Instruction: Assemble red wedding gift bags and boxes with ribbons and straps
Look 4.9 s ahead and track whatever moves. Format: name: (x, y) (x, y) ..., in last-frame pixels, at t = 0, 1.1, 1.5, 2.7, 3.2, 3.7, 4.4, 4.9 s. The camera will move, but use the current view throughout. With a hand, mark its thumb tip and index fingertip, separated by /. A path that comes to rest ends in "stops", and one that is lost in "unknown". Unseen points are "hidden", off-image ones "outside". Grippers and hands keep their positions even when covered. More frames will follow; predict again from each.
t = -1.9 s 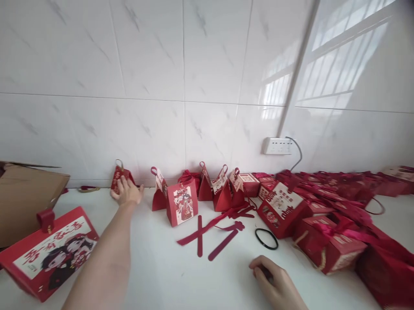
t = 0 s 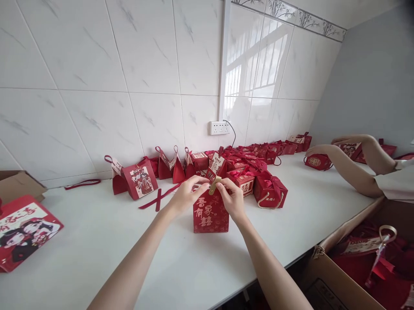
left hand: (207, 187)/(209, 183) (212, 186)/(212, 191) (212, 186)/(212, 191) (213, 192)/(213, 190) stops
right hand: (217, 184)/(213, 188) (219, 193)/(213, 191) stops

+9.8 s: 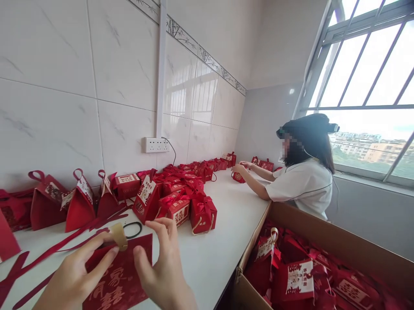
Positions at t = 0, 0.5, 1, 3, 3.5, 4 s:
red gift bag with gold lettering and gold strap: (118, 276) (131, 304) (131, 305) (124, 282) (126, 270) (135, 295)
right hand: (139, 254)/(142, 229) (154, 257)/(147, 251) (151, 258)/(147, 256) (148, 267)/(139, 253) (144, 269)/(137, 246) (145, 266)/(139, 250)

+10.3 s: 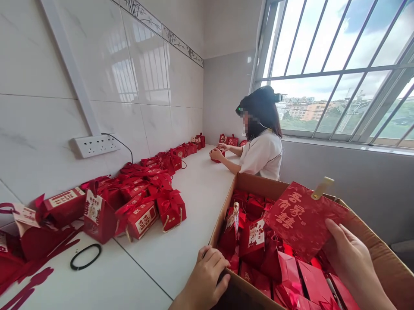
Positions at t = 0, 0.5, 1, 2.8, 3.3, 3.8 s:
red gift bag with gold lettering and gold strap: (304, 220) (297, 220) (313, 218) (295, 226) (296, 229) (307, 233)
left hand: (226, 276)/(230, 270) (222, 272)/(230, 270) (223, 273)/(230, 269) (201, 231)/(180, 213) (246, 254)/(250, 259) (239, 280)/(238, 267)
right hand: (320, 219)/(315, 217) (314, 222)/(315, 222) (320, 216)/(330, 223) (298, 219)/(308, 227) (301, 224)/(312, 232) (320, 230)/(328, 236)

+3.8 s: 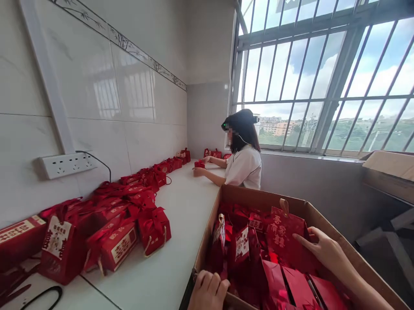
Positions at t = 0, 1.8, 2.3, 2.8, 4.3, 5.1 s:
red gift bag with gold lettering and gold strap: (285, 236) hidden outside (305, 251) (275, 270) (275, 270)
left hand: (229, 299)/(228, 284) (235, 274)/(234, 287) (236, 273)/(234, 287) (236, 274)/(234, 290) (231, 280)/(235, 292) outside

